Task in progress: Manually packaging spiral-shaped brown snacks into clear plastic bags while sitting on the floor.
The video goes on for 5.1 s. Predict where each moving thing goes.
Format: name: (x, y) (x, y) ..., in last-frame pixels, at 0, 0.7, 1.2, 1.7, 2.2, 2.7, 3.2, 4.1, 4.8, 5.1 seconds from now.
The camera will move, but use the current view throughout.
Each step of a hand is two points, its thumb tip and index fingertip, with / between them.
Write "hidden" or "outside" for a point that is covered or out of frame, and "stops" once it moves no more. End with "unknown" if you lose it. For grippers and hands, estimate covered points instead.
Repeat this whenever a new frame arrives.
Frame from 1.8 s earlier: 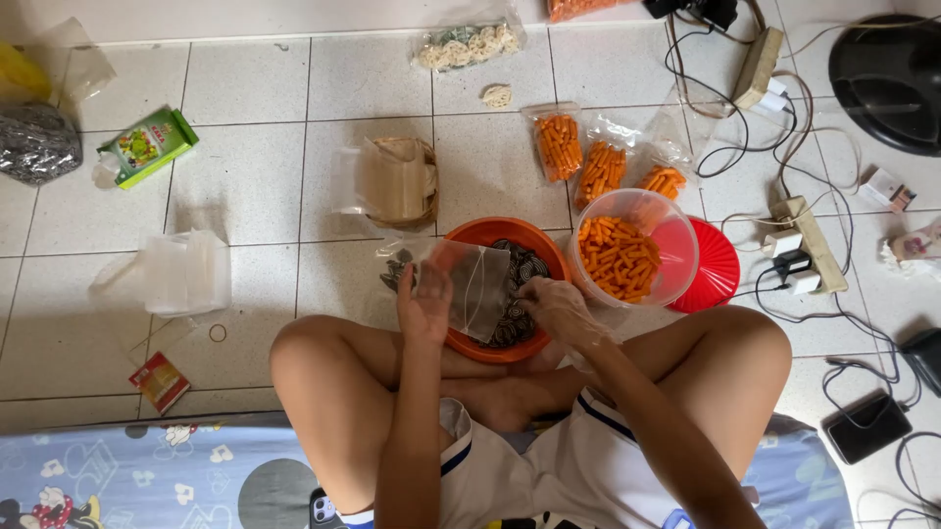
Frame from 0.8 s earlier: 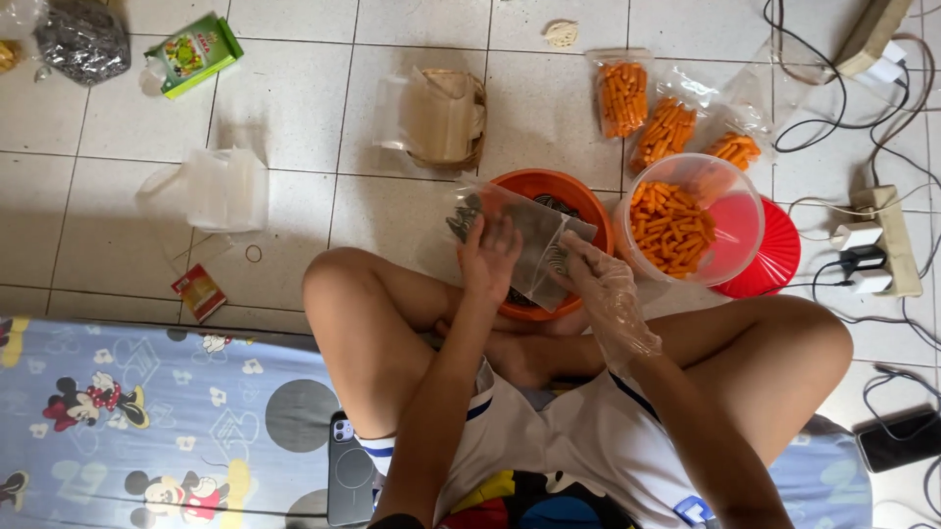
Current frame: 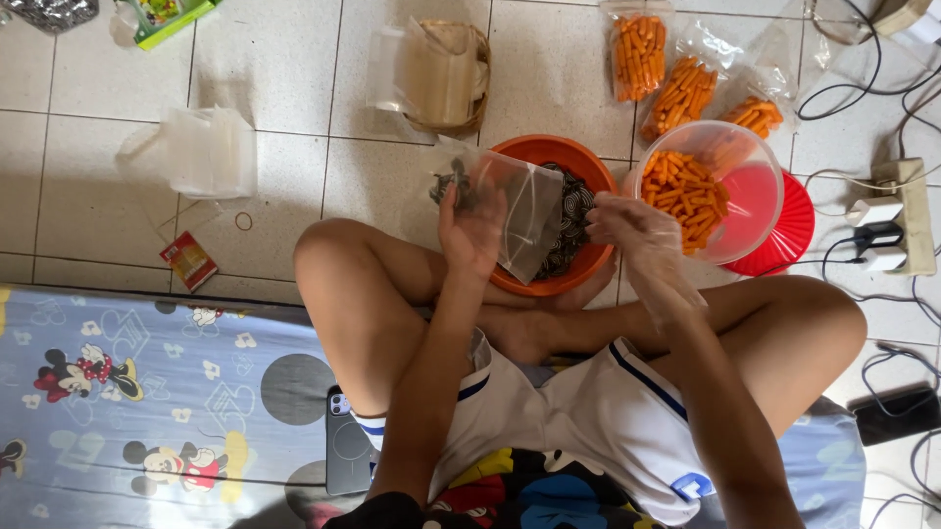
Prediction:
clear zip bag of spiral snacks: (498, 204) (515, 225) (511, 255) (504, 254) (504, 241) (503, 221) (512, 214) (520, 212) (548, 221) (556, 232)
left hand: (447, 180)/(462, 176) (470, 202)/(480, 204) (471, 233)/(480, 232) (466, 231)/(478, 232) (459, 215)/(473, 215) (450, 195)/(463, 194) (465, 194)/(471, 193) (498, 193)/(512, 195) (552, 216)/(552, 222) (556, 219)/(563, 220)
right hand: (602, 222)/(594, 206) (565, 261)/(567, 256) (571, 289)/(576, 287) (569, 247)/(568, 250) (591, 268)/(604, 267) (579, 246)/(587, 227) (578, 248)/(572, 233) (570, 245)/(530, 239) (539, 246)/(531, 207) (527, 245)/(525, 210)

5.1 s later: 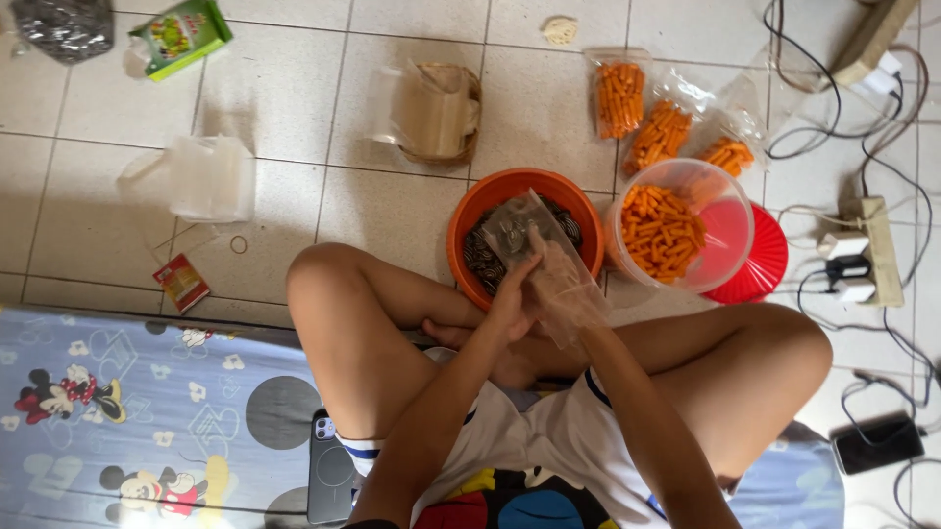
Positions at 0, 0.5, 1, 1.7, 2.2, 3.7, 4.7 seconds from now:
clear zip bag of spiral snacks: (540, 260) (485, 232) (479, 233) (483, 237) (481, 232) (524, 241) (526, 261)
left hand: (540, 248)/(547, 249) (462, 213)/(471, 216) (455, 215)/(459, 217) (457, 216)/(460, 224) (457, 216)/(458, 226) (519, 239)/(528, 235) (490, 222)/(492, 221)
right hand: (512, 272)/(510, 240) (554, 256)/(549, 248) (545, 285)/(548, 283) (555, 271)/(556, 268) (562, 259)/(552, 249) (501, 261)/(507, 225) (501, 264)/(512, 226)

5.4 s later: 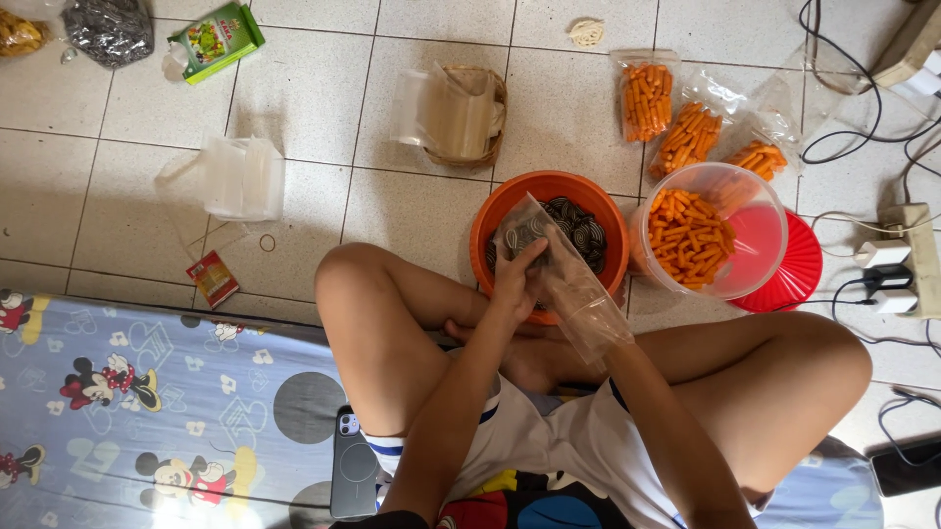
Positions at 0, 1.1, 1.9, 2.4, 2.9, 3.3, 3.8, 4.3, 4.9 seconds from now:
clear zip bag of spiral snacks: (557, 270) (545, 259) (490, 233) (492, 234) (506, 240) (519, 254) (544, 274) (537, 263) (543, 271)
left hand: (544, 230)/(517, 220) (534, 223)/(506, 223) (440, 211)/(430, 238) (441, 213)/(428, 238) (459, 211)/(445, 220) (486, 217)/(463, 215) (512, 226)/(490, 216) (500, 218)/(478, 209) (505, 219)/(492, 216)
right hand: (528, 280)/(542, 235) (592, 263)/(594, 235) (550, 284)/(546, 261) (568, 272)/(569, 259) (564, 271)/(564, 250) (564, 292)/(557, 253) (543, 300)/(528, 227) (562, 254)/(514, 239) (559, 272)/(522, 250)

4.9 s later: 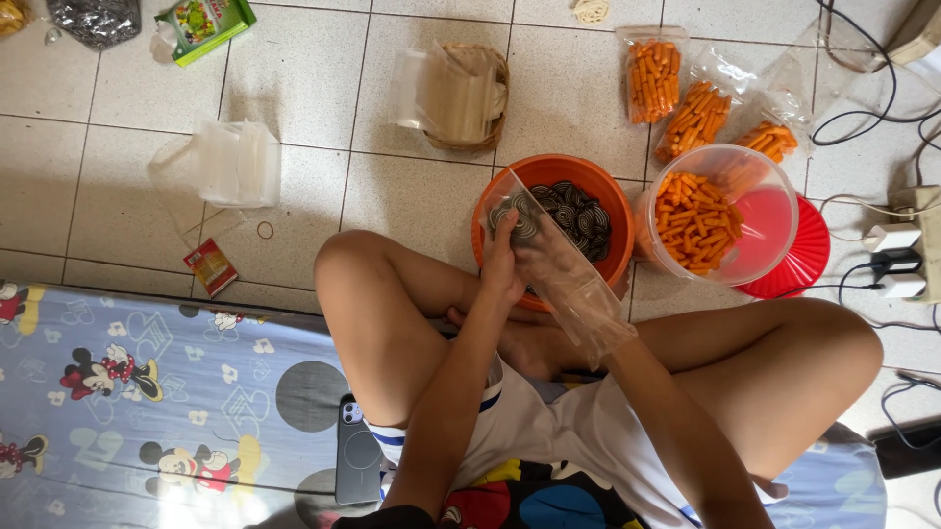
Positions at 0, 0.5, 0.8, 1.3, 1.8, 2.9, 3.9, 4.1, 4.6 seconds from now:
clear zip bag of spiral snacks: (553, 260) (550, 268) (541, 266) (482, 234) (491, 236) (545, 262) (544, 265) stops
left hand: (514, 208)/(499, 204) (525, 215)/(492, 211) (511, 212)/(497, 207) (434, 192)/(442, 200) (449, 193)/(456, 201) (499, 205)/(497, 204) (508, 213)/(514, 211) (522, 205)/(528, 206) (500, 207)/(504, 213)
right hand: (568, 261)/(530, 239) (542, 280)/(518, 247) (525, 285)/(505, 250) (597, 233)/(597, 217) (590, 247)/(583, 228) (568, 301)/(545, 291) (522, 272)/(523, 227) (524, 276)/(520, 246) (563, 296)/(546, 278)

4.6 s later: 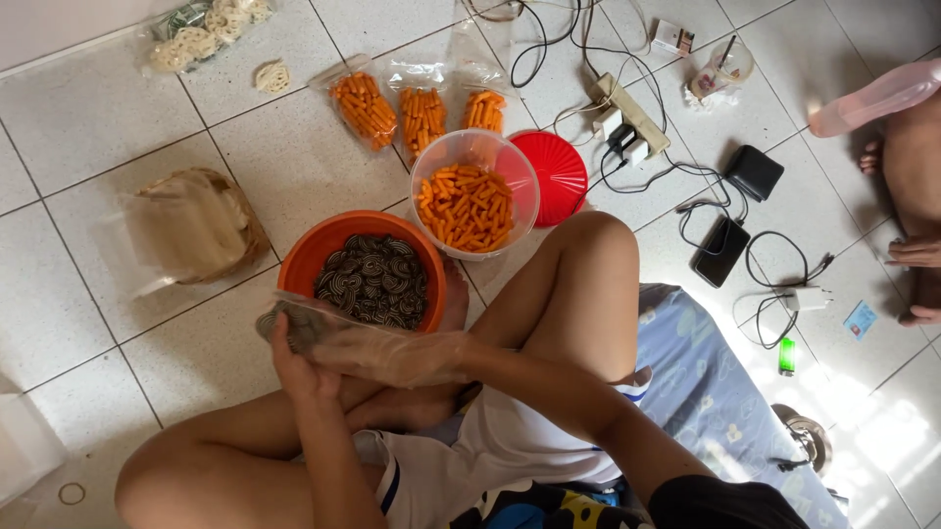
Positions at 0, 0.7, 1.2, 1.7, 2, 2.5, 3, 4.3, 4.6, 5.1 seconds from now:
clear zip bag of spiral snacks: (353, 341) (295, 340) (285, 339) (295, 333) (311, 330) (302, 343) (322, 336) (334, 329) (355, 330) (365, 326)
left hand: (279, 310)/(295, 307) (212, 348)/(229, 347) (207, 350)/(231, 343) (216, 343)/(237, 338) (230, 333)/(249, 330) (237, 333)/(257, 329) (261, 325)/(276, 319) (280, 314)/(292, 308) (293, 308)/(313, 303) (309, 307)/(339, 298)
right hand: (365, 362)/(344, 355) (409, 324)/(402, 315) (387, 303)/(390, 294) (368, 305)/(357, 296) (364, 342)/(357, 325) (357, 345)/(342, 332) (364, 339)/(352, 323) (353, 368)/(332, 335) (348, 365)/(323, 331) (331, 355)/(305, 319)

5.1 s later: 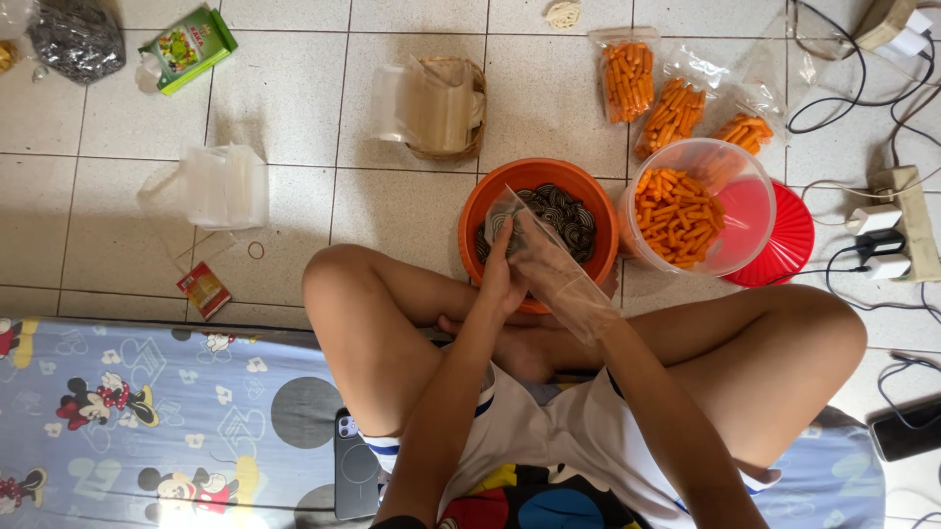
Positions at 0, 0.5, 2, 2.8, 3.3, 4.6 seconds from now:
clear zip bag of spiral snacks: (544, 260) (544, 261) (495, 227) (488, 224) (483, 229) (542, 260)
left hand: (509, 217)/(525, 226) (504, 216)/(524, 219) (437, 196)/(451, 204) (427, 198)/(440, 206) (422, 206)/(437, 213) (523, 199)/(489, 218)
right hand: (515, 265)/(509, 224) (512, 258)/(507, 216) (586, 233)/(559, 228) (553, 280)/(560, 279) (559, 261)/(554, 249) (529, 265)/(519, 236)

